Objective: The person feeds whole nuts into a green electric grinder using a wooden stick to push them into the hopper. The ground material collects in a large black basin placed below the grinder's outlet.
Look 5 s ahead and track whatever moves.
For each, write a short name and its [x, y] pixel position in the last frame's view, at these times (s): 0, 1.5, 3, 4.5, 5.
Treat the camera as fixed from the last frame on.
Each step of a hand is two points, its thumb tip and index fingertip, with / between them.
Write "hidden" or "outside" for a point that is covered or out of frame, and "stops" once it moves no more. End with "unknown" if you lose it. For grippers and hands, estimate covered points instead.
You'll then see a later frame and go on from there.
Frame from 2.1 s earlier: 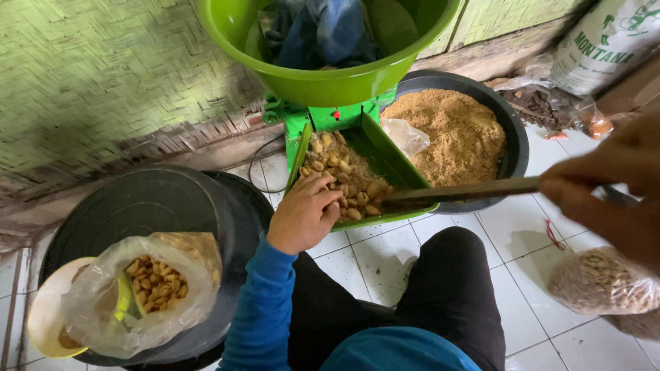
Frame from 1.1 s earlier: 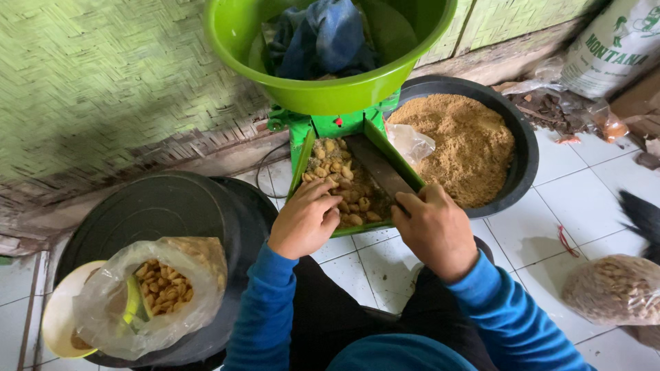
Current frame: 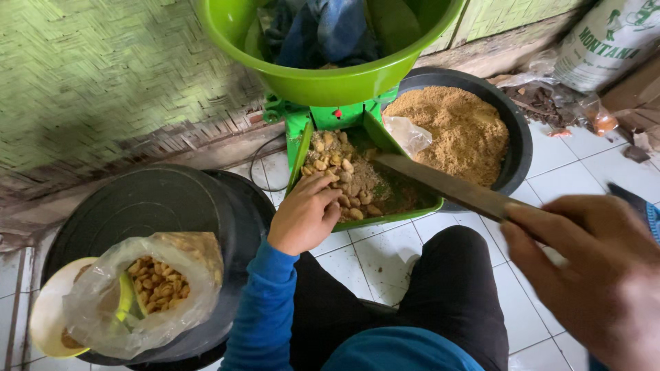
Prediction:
flat wooden stick: [454, 190] [383, 165] [382, 167] [426, 198] [386, 169]
right hand: [508, 233]/[519, 210] [396, 198]/[399, 185] [399, 206]/[402, 191] [472, 245]/[477, 223] [409, 211]/[412, 197]

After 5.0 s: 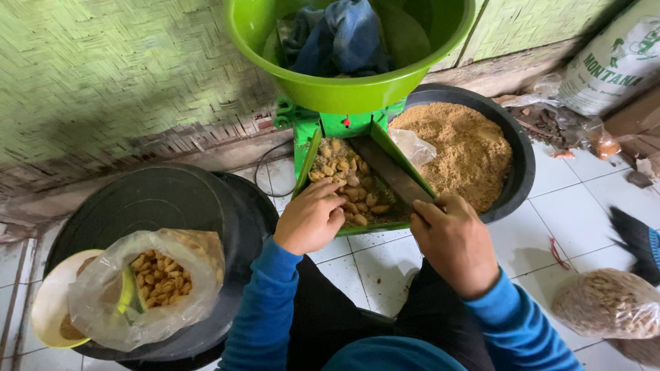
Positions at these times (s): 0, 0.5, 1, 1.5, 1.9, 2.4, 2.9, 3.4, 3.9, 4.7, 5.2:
flat wooden stick: [393, 175] [382, 167] [387, 169] [448, 194] [425, 194] [413, 188] [406, 181] [390, 169] [385, 166] [491, 208] [531, 201]
left hand: [339, 211]/[342, 200] [341, 211]/[342, 200] [341, 211]/[342, 200] [340, 210]/[342, 199] [340, 212]/[340, 201] [340, 211]/[341, 200] [339, 211]/[339, 201] [341, 211]/[341, 200] [341, 210]/[341, 199] [366, 221]/[370, 206] [383, 205]/[399, 206]
right hand: [413, 216]/[416, 203] [393, 200]/[396, 189] [399, 200]/[402, 186] [500, 239]/[508, 219] [458, 234]/[464, 214] [446, 235]/[450, 216] [431, 228]/[435, 208] [401, 204]/[402, 190] [396, 201]/[396, 189] [565, 256]/[576, 233] [634, 271]/[641, 253]

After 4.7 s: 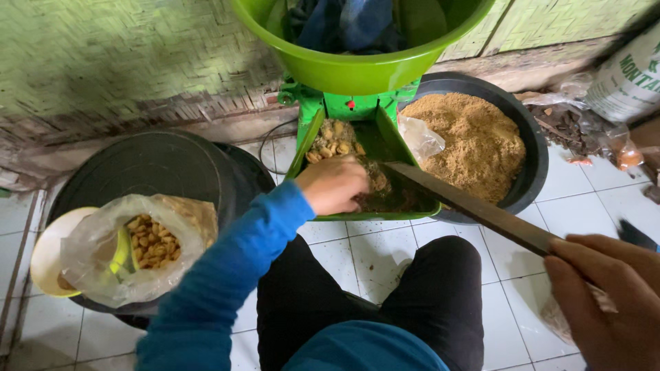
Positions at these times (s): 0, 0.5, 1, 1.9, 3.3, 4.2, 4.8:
flat wooden stick: [480, 209] [528, 206] [499, 200] [428, 185] [391, 161] [378, 154] [377, 154]
loose pile of whole nuts: [338, 155] [345, 159] [341, 168] [339, 165] [335, 164] stops
left hand: [354, 209]/[360, 194] [375, 194]/[391, 197] [378, 191]/[387, 184] [362, 177]/[364, 153] [351, 182]/[345, 165] [340, 188]/[335, 165] [337, 188]/[333, 168]
right hand: [549, 268]/[564, 246] [623, 290]/[634, 273] unknown

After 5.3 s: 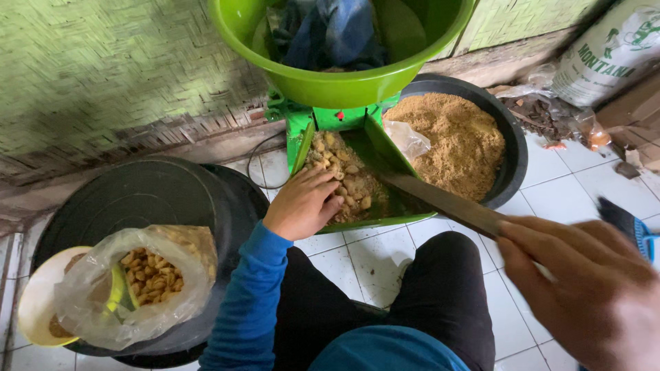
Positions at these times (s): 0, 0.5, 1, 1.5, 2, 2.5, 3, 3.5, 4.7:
flat wooden stick: [449, 204] [470, 230] [459, 210] [412, 179] [392, 169] [391, 173] [379, 165] [377, 164] [490, 235]
loose pile of whole nuts: [341, 175] [336, 190] [346, 183] [340, 174] stops
left hand: [339, 201]/[335, 183] [339, 169]/[331, 167] [356, 187]/[344, 188] [343, 202]/[339, 180] [343, 200]/[336, 181] [340, 203]/[333, 184] [339, 204]/[333, 184] [338, 204]/[332, 187] [356, 200]/[353, 184]
right hand: [506, 253]/[512, 235] [538, 280]/[543, 261] [512, 268]/[516, 247] [442, 226]/[445, 211] [413, 215]/[415, 204] [416, 222]/[416, 210] [395, 203]/[396, 192] [395, 203]/[396, 191] [567, 275]/[576, 260]

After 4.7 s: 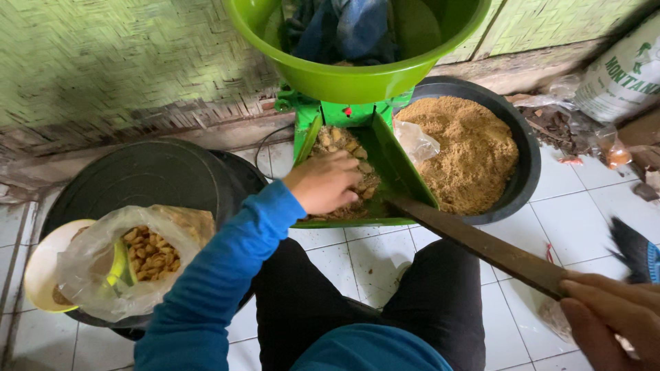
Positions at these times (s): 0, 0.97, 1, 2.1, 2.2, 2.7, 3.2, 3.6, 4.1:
flat wooden stick: [483, 244] [472, 223] [473, 223] [411, 180] [413, 178] [444, 197] [438, 192] [420, 186] [394, 166]
loose pile of whole nuts: [338, 168] [338, 185] [338, 185] [337, 190] [336, 189] [341, 183] [339, 187] [340, 187] [345, 187]
left hand: [353, 197]/[352, 181] [327, 171]/[330, 170] [327, 171]/[331, 170] [338, 174]/[346, 168] [332, 159]/[336, 157] [351, 142]/[349, 140] [342, 167]/[351, 164] [341, 173]/[356, 161] [341, 176]/[355, 162]
right hand: [556, 292]/[567, 277] [534, 287]/[547, 270] [532, 283]/[544, 268] [438, 229]/[445, 215] [443, 227]/[451, 215] [486, 246]/[496, 234] [467, 243]/[475, 230] [443, 230]/[449, 216] [405, 206]/[409, 199]

